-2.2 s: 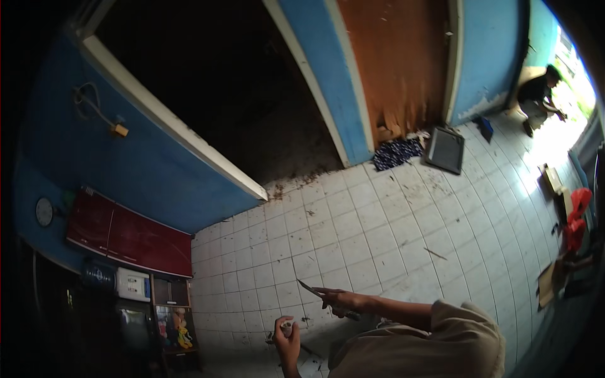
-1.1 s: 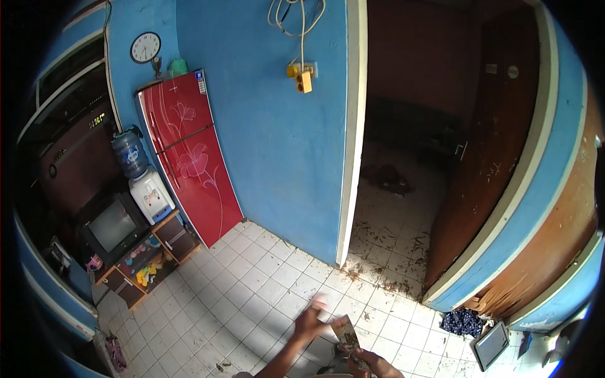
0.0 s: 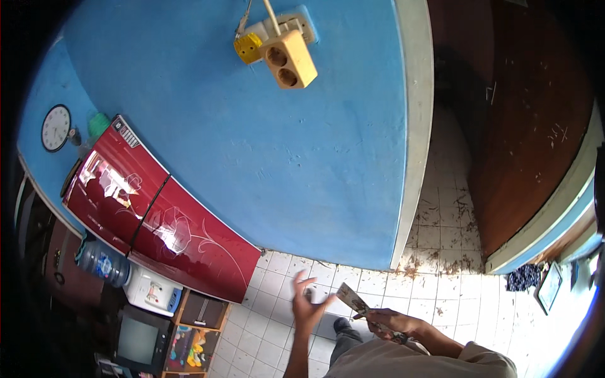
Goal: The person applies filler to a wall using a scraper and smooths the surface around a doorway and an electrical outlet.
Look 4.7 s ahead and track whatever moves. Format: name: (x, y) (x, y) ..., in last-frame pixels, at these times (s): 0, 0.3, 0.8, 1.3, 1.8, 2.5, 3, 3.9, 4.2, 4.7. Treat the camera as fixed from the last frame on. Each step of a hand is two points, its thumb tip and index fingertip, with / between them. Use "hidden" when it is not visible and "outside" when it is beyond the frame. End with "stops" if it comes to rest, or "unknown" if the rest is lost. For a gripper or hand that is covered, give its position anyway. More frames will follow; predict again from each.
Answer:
metal scraper: (365, 311) (336, 288) (330, 277) (421, 175) (425, 160) (423, 158) (418, 151) (438, 163) (431, 138) (431, 135)
small roll of sandpaper: (308, 294) (275, 262) (301, 256) (331, 248) (390, 184) (391, 177) (391, 174) (377, 199) (372, 207) (400, 183)
left hand: (335, 296)/(304, 275) (293, 260)/(268, 244) (322, 236)/(306, 214) (336, 249)/(338, 242) (390, 177)/(414, 155) (389, 168)/(415, 147) (389, 167)/(405, 139) (315, 265)/(321, 263) (373, 201)/(391, 178) (396, 179)/(415, 146)
right hand: (370, 314)/(371, 328) (339, 297)/(329, 298) (335, 286)/(326, 285) (425, 182)/(437, 172) (424, 170)/(431, 158) (419, 171)/(426, 159) (415, 165)/(422, 153) (446, 176)/(450, 173) (443, 147)/(448, 144) (445, 142)/(449, 138)

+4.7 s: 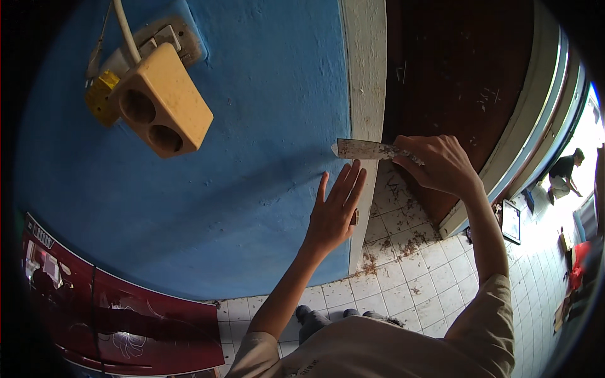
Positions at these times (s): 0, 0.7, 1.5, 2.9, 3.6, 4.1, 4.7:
metal scraper: (381, 151) (371, 156) (353, 194) (377, 171) (385, 143) (408, 184) (417, 139)
small roll of sandpaper: (354, 217) (353, 205) (333, 265) (290, 194) (310, 201) (319, 234) (305, 265)
left hand: (344, 210)/(363, 170) (349, 190)/(347, 157) (333, 246)/(344, 225) (344, 195)/(368, 181) (333, 187)/(330, 184) (339, 220)/(343, 216) (322, 252)/(332, 246)
right hand: (401, 157)/(404, 150) (386, 168)/(391, 160) (366, 207)/(368, 196) (396, 189)/(396, 170) (403, 116)/(379, 149) (433, 135)/(398, 164) (471, 91)/(417, 118)

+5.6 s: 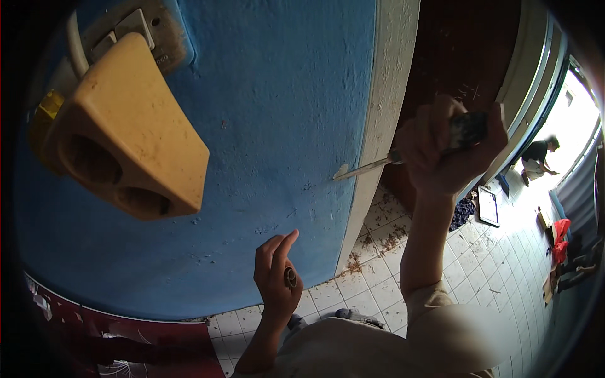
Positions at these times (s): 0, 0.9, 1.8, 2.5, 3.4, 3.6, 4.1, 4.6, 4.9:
metal scraper: (402, 156) (409, 181) (391, 179) (384, 232) (378, 189) (353, 197) (351, 211) (348, 208) (346, 205)
small roll of sandpaper: (290, 278) (301, 285) (309, 286) (300, 249) (290, 306) (308, 307) (316, 285) (272, 233) (264, 224)
left hand: (283, 258)/(295, 234) (299, 279)/(311, 265) (303, 279)/(317, 267) (327, 241)/(323, 238) (301, 298)/(301, 292) (316, 304)/(316, 297) (326, 270)/(325, 259) (317, 212)/(342, 192) (321, 197)/(344, 179)
right hand: (504, 110)/(444, 148) (548, 190)/(462, 206) (523, 179)/(448, 196) (469, 222)/(434, 219) (387, 204)/(389, 200) (368, 210)/(371, 206) (353, 226)/(347, 229) (350, 226)/(343, 236) (347, 216)/(336, 225)

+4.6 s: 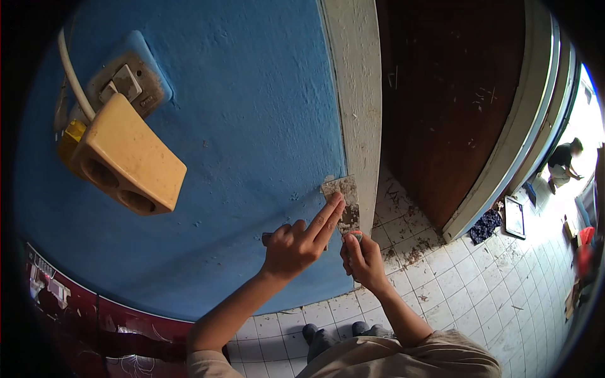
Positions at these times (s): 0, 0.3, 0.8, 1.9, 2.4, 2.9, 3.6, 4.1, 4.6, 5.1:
metal scraper: (349, 219) (345, 216) (351, 229) (349, 227) (350, 233) (351, 224) (356, 216) (364, 218) (366, 217) (370, 199)
small roll of sandpaper: (268, 239) (256, 230) (271, 240) (270, 246) (272, 251) (271, 246) (272, 242) (277, 241) (277, 238) (274, 221)
left hand: (314, 222)/(337, 202) (313, 207)/(336, 189) (327, 224)/(348, 208) (335, 231)/(350, 205) (334, 233)/(349, 206) (335, 228)/(351, 200) (335, 217)/(354, 188) (338, 216)/(359, 186) (338, 212)/(361, 181) (343, 195)/(366, 163)
right hand: (349, 237)/(344, 246) (344, 227)/(335, 236) (358, 245)/(341, 243) (367, 239)/(347, 218) (368, 241)/(348, 217) (370, 236)/(348, 213) (377, 225)/(352, 201) (385, 225)/(359, 201) (385, 222)/(362, 200) (393, 206)/(365, 187)

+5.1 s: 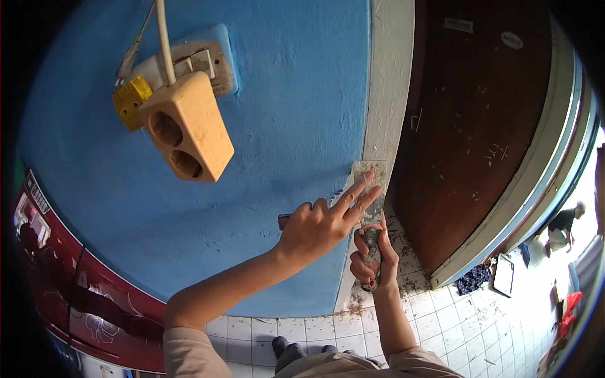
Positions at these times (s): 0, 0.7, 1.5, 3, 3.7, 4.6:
metal scraper: (371, 222) (374, 211) (370, 220) (366, 218) (360, 226) (393, 341)
small roll of sandpaper: (285, 221) (284, 208) (281, 216) (277, 221) (277, 231) hidden
left hand: (348, 214)/(374, 190) (350, 198)/(380, 173) (348, 213)/(375, 186) (345, 212)/(371, 189) (329, 216)/(363, 197) (281, 330)/(289, 324)
right hand: (389, 231)/(369, 211) (395, 218)/(375, 199) (389, 227)/(370, 208) (382, 230)/(368, 206) (374, 238)/(357, 216) (393, 353)/(392, 348)

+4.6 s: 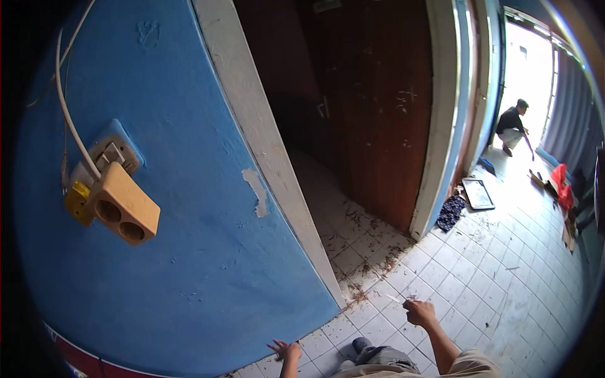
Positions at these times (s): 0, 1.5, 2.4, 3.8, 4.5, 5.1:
metal scraper: (403, 302) (381, 342) (301, 223) (299, 224) (299, 227) (296, 218)
small roll of sandpaper: hidden (341, 335) (273, 246) (274, 239) (274, 237) (271, 230)
left hand: (302, 345)/(306, 336) (356, 319)/(357, 321) (284, 227)/(284, 227) (280, 216)/(283, 218) (281, 214)/(284, 214) (278, 207)/(282, 210)
right hand: (409, 313)/(405, 309) (372, 356)/(387, 326) (307, 244)/(309, 206) (298, 243)/(302, 205) (303, 245)/(304, 207) (299, 238)/(302, 198)

